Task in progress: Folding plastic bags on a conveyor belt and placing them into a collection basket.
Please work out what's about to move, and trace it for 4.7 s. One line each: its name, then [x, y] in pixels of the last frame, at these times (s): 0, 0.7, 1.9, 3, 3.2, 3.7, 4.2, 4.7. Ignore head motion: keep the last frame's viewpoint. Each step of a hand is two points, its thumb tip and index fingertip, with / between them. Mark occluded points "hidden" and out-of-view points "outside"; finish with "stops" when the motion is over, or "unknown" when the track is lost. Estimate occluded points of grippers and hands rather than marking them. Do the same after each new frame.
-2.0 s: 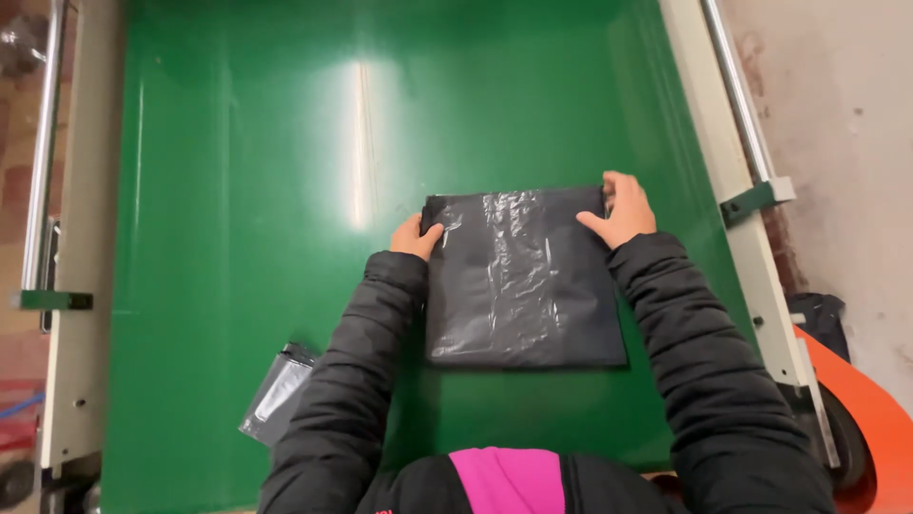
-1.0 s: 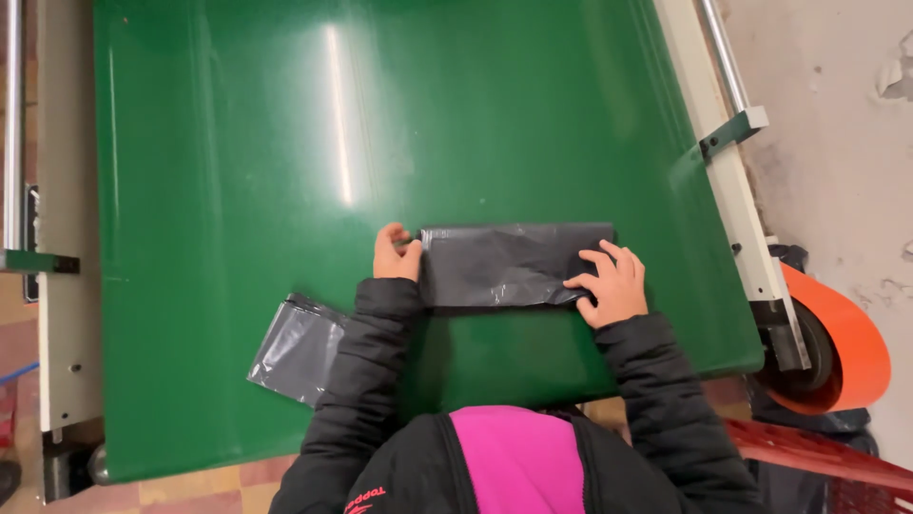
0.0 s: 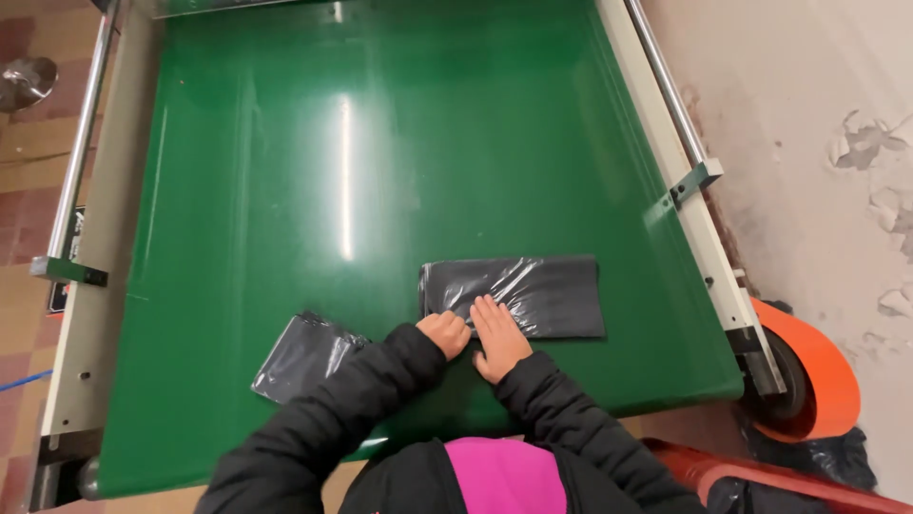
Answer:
black plastic bag: [514, 297] [533, 314] [334, 338] outside [756, 513] [768, 495] stops
black plastic bag: [307, 361] [307, 361] [348, 353] outside [726, 498] hidden hidden hidden
black plastic bag: hidden hidden hidden hidden hidden [260, 127] [260, 127] [149, 345]
left hand: [461, 338]/[457, 334] [510, 291]/[492, 288] [329, 318]/[301, 294] [605, 467]/[621, 450] [592, 481]/[606, 464] [508, 458]/[501, 440] [332, 439]/[304, 406] [198, 456]/[206, 440]
right hand: [479, 351]/[475, 307] [561, 335]/[545, 323] [354, 344]/[386, 318] outside outside outside [344, 454]/[347, 402] [304, 441]/[286, 424]

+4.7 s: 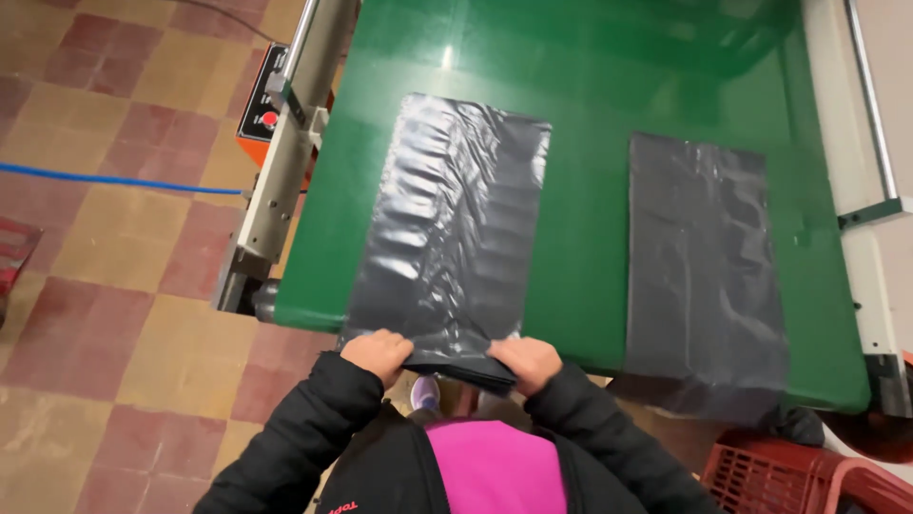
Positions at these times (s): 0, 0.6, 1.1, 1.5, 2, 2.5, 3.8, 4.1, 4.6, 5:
black plastic bag: [454, 236] [481, 233] [472, 237] [469, 237] [471, 249] [471, 263] [479, 254] [482, 261] stops
black plastic bag: [703, 271] [703, 271] [703, 271] [703, 271] [703, 271] [703, 271] [703, 271] [698, 279] [723, 259] [666, 256]
left hand: [397, 354]/[406, 342] [419, 205]/[416, 209] [403, 227]/[388, 232] [471, 242]/[464, 217] [390, 209]/[407, 217] [469, 255]/[455, 212] [535, 297]/[543, 253] [652, 375]/[679, 366] [695, 290]/[703, 285] [612, 194]/[592, 195]
right hand: [498, 371]/[491, 351] [546, 197]/[552, 196] [521, 199]/[531, 174] [515, 201]/[521, 184] [521, 279]/[512, 266] [464, 259]/[488, 221] [581, 392]/[564, 376] [646, 429]/[650, 405] [811, 351]/[803, 337] [721, 240]/[730, 235]

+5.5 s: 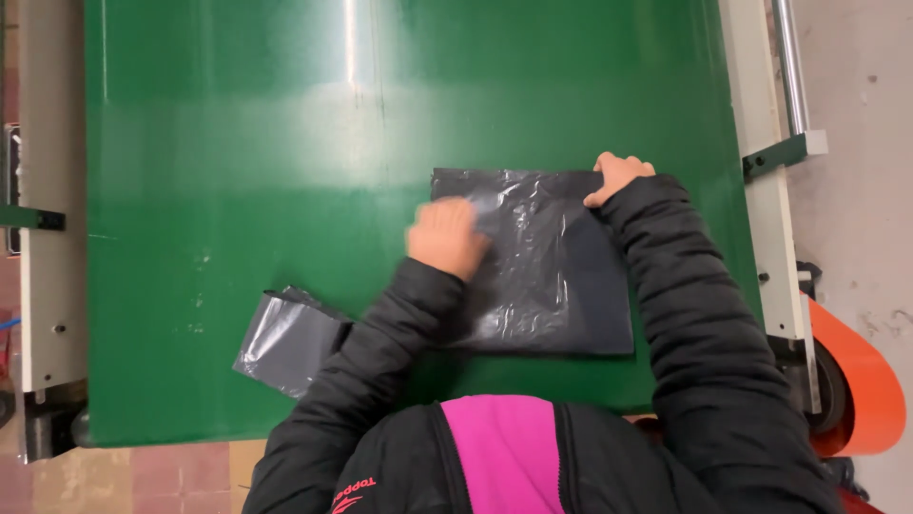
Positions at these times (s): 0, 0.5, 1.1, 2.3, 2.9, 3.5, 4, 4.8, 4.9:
black plastic bag: [291, 341] [291, 341] [291, 341] [291, 341] [312, 356] [323, 381] outside [728, 488] hidden
black plastic bag: [531, 261] [529, 325] [543, 370] [461, 408] [273, 373] [301, 403] outside outside outside
left hand: [482, 238]/[470, 216] [399, 262]/[464, 260] [466, 370]/[462, 370] [438, 383]/[419, 365] [279, 326]/[264, 312] [315, 337]/[299, 317] outside outside [521, 499]/[523, 478]
right hand: [587, 200]/[600, 166] [613, 350]/[607, 341] [558, 388]/[552, 361] [500, 364]/[534, 328] [331, 354]/[355, 325] [331, 381]/[352, 332] outside outside outside

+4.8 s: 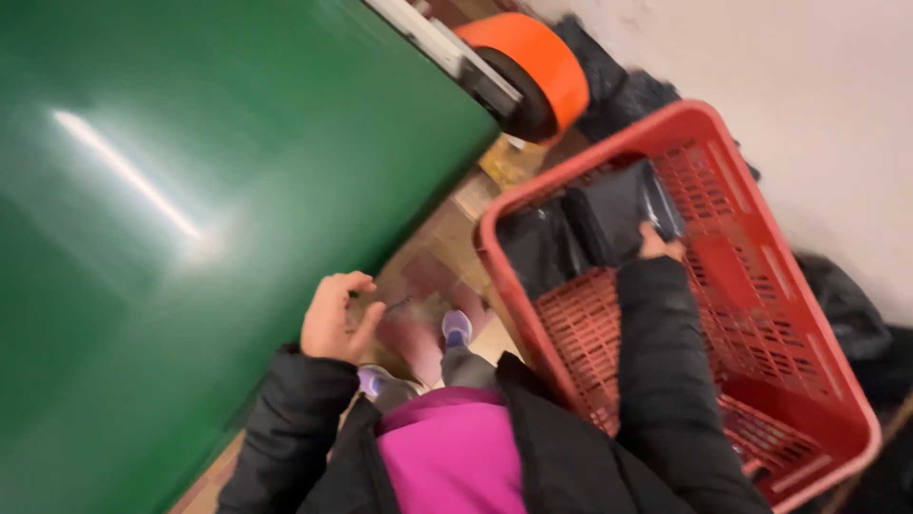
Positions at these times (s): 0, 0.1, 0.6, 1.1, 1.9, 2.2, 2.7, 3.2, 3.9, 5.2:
black plastic bag: hidden outside outside outside [79, 328] [36, 343] [19, 354] [17, 384] [37, 394] [53, 396]
black plastic bag: hidden hidden [335, 106] [335, 106] [335, 106] [335, 106] [335, 106] [335, 106] [335, 106] [330, 134]
left hand: [380, 303]/[369, 281] [354, 313]/[335, 295] [242, 413]/[193, 403] [149, 494]/[130, 481] [52, 380]/[56, 387] [32, 390]/[13, 403] [22, 352]/[72, 313] [29, 401]/[22, 395] [73, 418]/outside [265, 328]/[249, 305]
right hand: [644, 225]/[674, 242] [664, 215]/[696, 213] [236, 411]/[190, 369] [223, 425]/[190, 429] [80, 232]/[79, 221] [87, 252]/[61, 229] [26, 290]/[9, 291] [140, 344]/[121, 345] [140, 312]/[109, 264] [381, 294]/[371, 293]

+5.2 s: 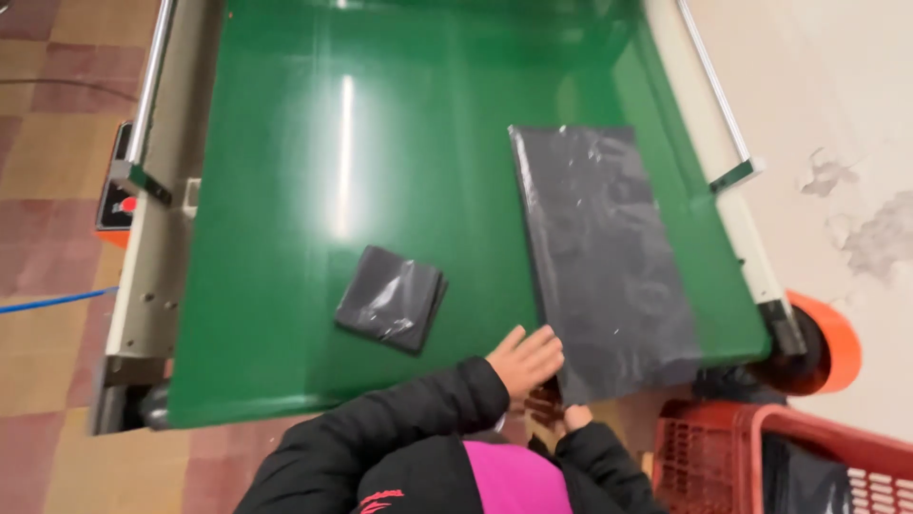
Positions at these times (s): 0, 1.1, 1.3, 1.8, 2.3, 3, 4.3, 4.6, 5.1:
black plastic bag: [389, 297] [389, 297] [389, 297] [389, 297] [389, 297] [389, 297] [389, 297] [420, 302] [425, 303]
black plastic bag: [603, 260] [561, 256] [557, 259] [559, 274] [564, 265] [580, 276] [567, 265] [427, 283] [432, 294]
left hand: [537, 372]/[558, 353] [503, 205]/[497, 215] [499, 211]/[488, 210] [496, 217]/[489, 202] [475, 237]/[524, 241] [530, 318]/[532, 300] [550, 277]/[535, 270] [401, 274]/[380, 266] [420, 279]/[403, 262]
right hand: [550, 394]/[534, 385] [640, 227]/[612, 238] [614, 246]/[602, 251] [601, 215]/[610, 187] [631, 234]/[633, 229] [602, 316]/[590, 287] [574, 275]/[578, 254] [449, 294]/[453, 265] [440, 302]/[468, 244]

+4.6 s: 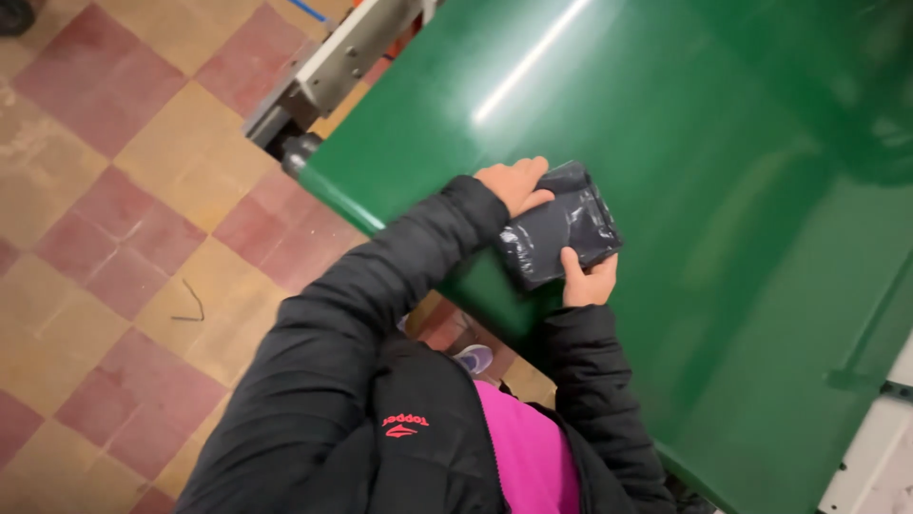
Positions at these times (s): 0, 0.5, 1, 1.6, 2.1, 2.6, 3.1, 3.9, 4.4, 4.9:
black plastic bag: [549, 238] [556, 245] outside outside hidden hidden hidden hidden hidden hidden
black plastic bag: [559, 224] [559, 238] outside outside outside hidden hidden hidden hidden hidden
black plastic bag: hidden hidden hidden hidden [850, 139] [850, 139] [539, 140] [570, 226] [580, 177] [597, 167]
left hand: [549, 197]/[536, 173] [558, 216]/[559, 187] outside outside [617, 485]/[616, 461] [485, 329]/[514, 284] [436, 283]/[447, 217] [418, 278]/[421, 270] [518, 116]/[507, 115] [547, 116]/[545, 95]
right hand: [566, 250]/[593, 229] [556, 252]/[635, 226] outside/[734, 505] outside outside [540, 395]/[597, 371] [492, 302]/[516, 258] [568, 375]/[564, 362] [687, 144]/[691, 135] [657, 149]/[683, 127]

